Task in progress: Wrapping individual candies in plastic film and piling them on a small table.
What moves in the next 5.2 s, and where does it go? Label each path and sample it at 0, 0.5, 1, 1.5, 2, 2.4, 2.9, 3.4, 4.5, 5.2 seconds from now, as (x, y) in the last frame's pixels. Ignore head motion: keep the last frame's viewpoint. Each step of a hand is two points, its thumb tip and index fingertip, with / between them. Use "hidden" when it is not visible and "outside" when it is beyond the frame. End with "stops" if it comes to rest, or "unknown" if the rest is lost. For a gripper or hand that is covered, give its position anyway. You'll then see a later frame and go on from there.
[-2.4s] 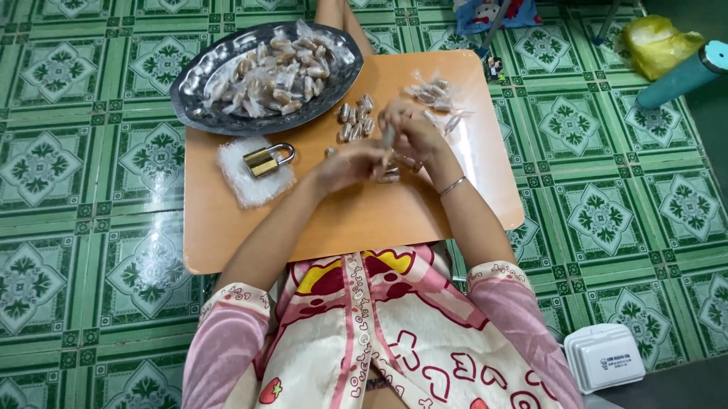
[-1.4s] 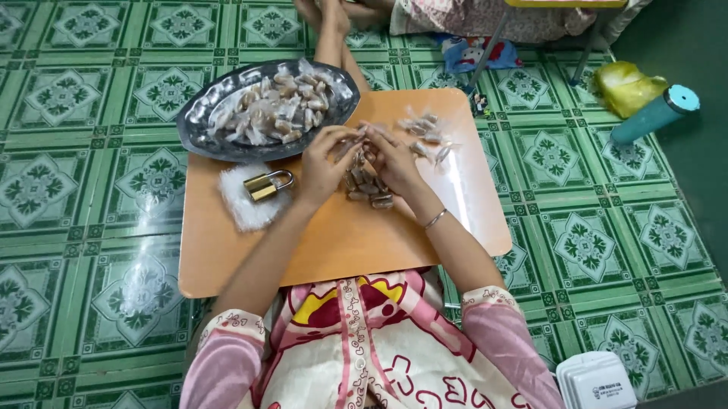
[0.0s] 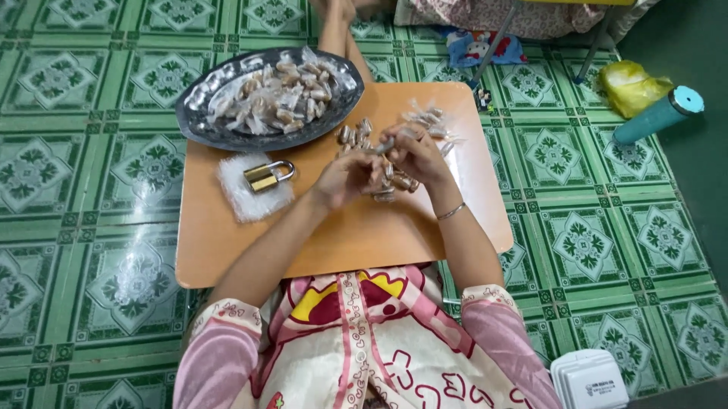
brown candy wrapped in clear film: (384, 145) (368, 134) (363, 130) (390, 166) (441, 88) (428, 109) hidden hidden hidden hidden
left hand: (371, 156)/(372, 164) (362, 147)/(354, 164) (355, 146)/(353, 144) (379, 173)/(374, 178) (362, 137)/(365, 131) (344, 132)/(346, 118) (246, 162)/(249, 158) (225, 172)/(223, 165) (230, 166)/(209, 157) (225, 172)/(223, 162)
right hand: (398, 136)/(390, 130) (380, 131)/(385, 122) (370, 123)/(370, 125) (402, 152)/(401, 160) (436, 89)/(433, 90) (369, 155)/(360, 138) (364, 159)/(363, 137) (363, 159)/(362, 145) stops

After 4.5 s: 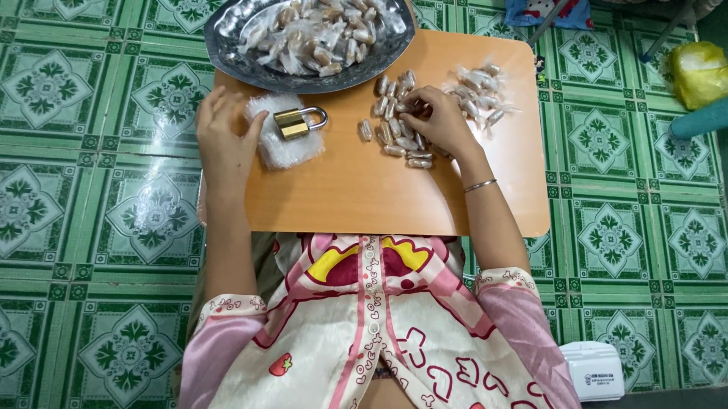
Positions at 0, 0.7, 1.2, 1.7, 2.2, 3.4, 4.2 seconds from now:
brown oblong candy: (406, 107) (405, 107) (405, 107) (404, 107) (404, 106) (407, 84) (423, 78)
clear plastic film sheet: hidden hidden hidden (261, 117) (250, 109) (389, 79) (398, 74)
left hand: (262, 110)/(241, 96) (258, 116)/(257, 105) (263, 116)/(264, 116) (265, 120)/(262, 126) (248, 109)/(249, 108) (385, 79)/(393, 49) (379, 77)/(387, 62)
right hand: (405, 121)/(404, 104) (404, 121)/(404, 105) (404, 120)/(404, 102) (405, 119)/(404, 103) (405, 119)/(404, 103) (408, 96)/(407, 85) (420, 85)/(424, 78)

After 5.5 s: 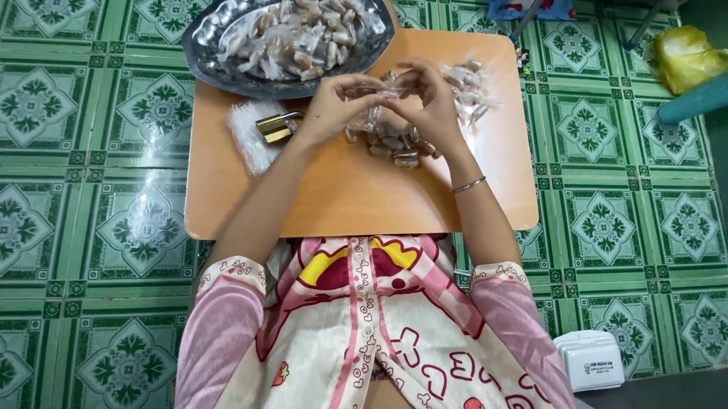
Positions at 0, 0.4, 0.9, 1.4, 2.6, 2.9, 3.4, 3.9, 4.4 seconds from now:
brown oblong candy: (389, 92) (385, 93) (385, 90) (384, 89) (377, 83) (369, 80) (367, 81) (373, 82) (383, 83)
clear plastic film sheet: (380, 91) (379, 93) (381, 90) (377, 89) (373, 82) (367, 80) (365, 81) (371, 82) (383, 83)
left hand: (381, 102)/(385, 86) (380, 102)/(384, 86) (379, 99)/(385, 94) (380, 102)/(379, 74) (382, 100)/(377, 68) (375, 93)/(373, 66) (372, 89)/(368, 59) (378, 90)/(382, 74) (377, 91)/(377, 77)
right hand: (383, 104)/(397, 64) (390, 103)/(398, 94) (394, 94)/(405, 77) (391, 100)/(394, 85) (387, 100)/(393, 90) (385, 95)/(386, 78) (384, 103)/(380, 81) (388, 93)/(388, 85) (391, 88)/(393, 70)

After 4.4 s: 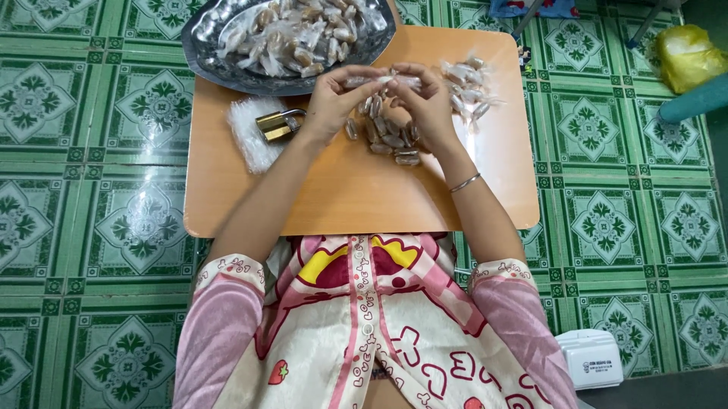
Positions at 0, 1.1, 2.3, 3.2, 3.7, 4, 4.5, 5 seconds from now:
brown oblong candy: (384, 81) (389, 86) (388, 79) (403, 109) (393, 83) (379, 80) (392, 79) (409, 103)
clear plastic film sheet: (384, 81) (389, 86) (391, 77) (403, 107) (393, 81) (375, 81) (392, 79) (409, 103)
left hand: (378, 88)/(379, 74) (377, 100)/(383, 95) (377, 94)/(374, 79) (403, 123)/(396, 138) (392, 100)/(390, 88) (384, 93)/(381, 72) (374, 93)/(378, 80) (391, 113)/(405, 113)
right hand: (393, 86)/(394, 67) (403, 81)/(402, 76) (404, 78)/(397, 69) (406, 91)/(399, 95) (400, 87)/(395, 76) (403, 78)/(394, 73) (413, 72)/(406, 70) (422, 83)/(418, 87)

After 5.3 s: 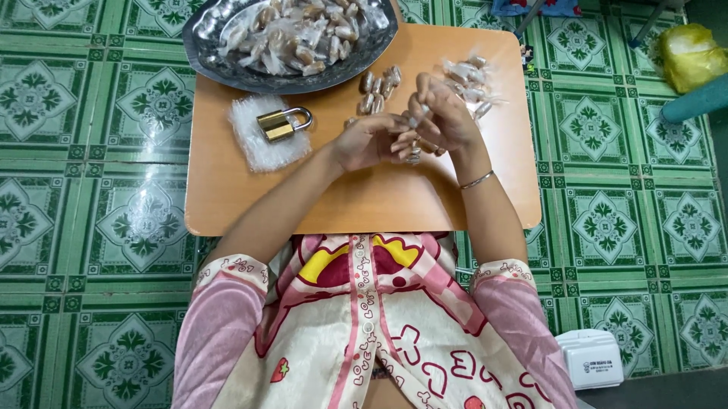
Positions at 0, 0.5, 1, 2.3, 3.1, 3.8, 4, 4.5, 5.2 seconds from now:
brown oblong candy: (415, 116) (392, 86) (388, 86) (403, 92) (390, 87) stops
clear plastic film sheet: (415, 116) (392, 84) (390, 82) (404, 90) (391, 85) stops
left hand: (399, 123)/(401, 135) (383, 106)/(380, 103) (382, 104)/(375, 101) (389, 103)/(385, 118) (381, 107)/(381, 106) (377, 105)/(373, 107) (382, 107)/(376, 107) stops
right hand: (432, 95)/(427, 99) (403, 79)/(404, 77) (399, 80)/(398, 81) (416, 79)/(413, 75) (402, 86)/(403, 76) (391, 85)/(398, 79) (391, 84)/(396, 82) (387, 87)/(402, 84) (388, 85)/(402, 88)

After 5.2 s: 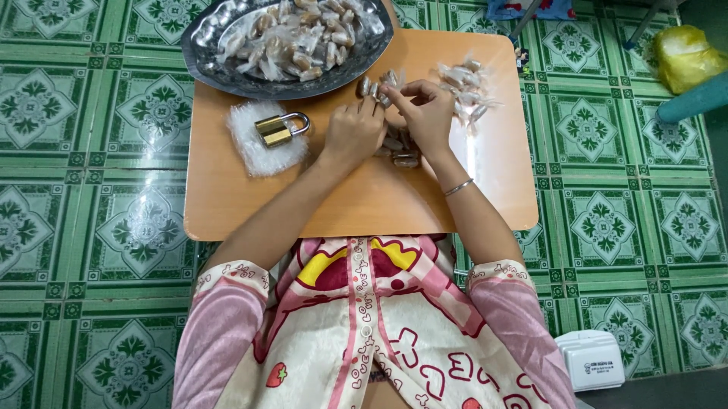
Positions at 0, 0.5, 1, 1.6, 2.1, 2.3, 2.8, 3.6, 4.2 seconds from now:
brown oblong candy: (383, 94) (386, 88) (392, 90) (473, 70) (466, 66) hidden hidden hidden hidden
clear plastic film sheet: (384, 91) (386, 86) (392, 90) (473, 70) (466, 66) hidden hidden hidden hidden
left hand: (380, 116)/(373, 113) (377, 105)/(372, 97) (384, 104)/(390, 112) (386, 103)/(390, 94) (273, 42)/(274, 28) (244, 106)/(245, 94) (244, 121)/(237, 114) (244, 125)/(240, 118) (243, 128)/(236, 123)
right hand: (385, 89)/(399, 91) (396, 81)/(390, 78) (408, 80)/(398, 75) (462, 51)/(462, 49) (435, 120)/(418, 107) (424, 112)/(416, 103) (405, 111)/(400, 102) stops

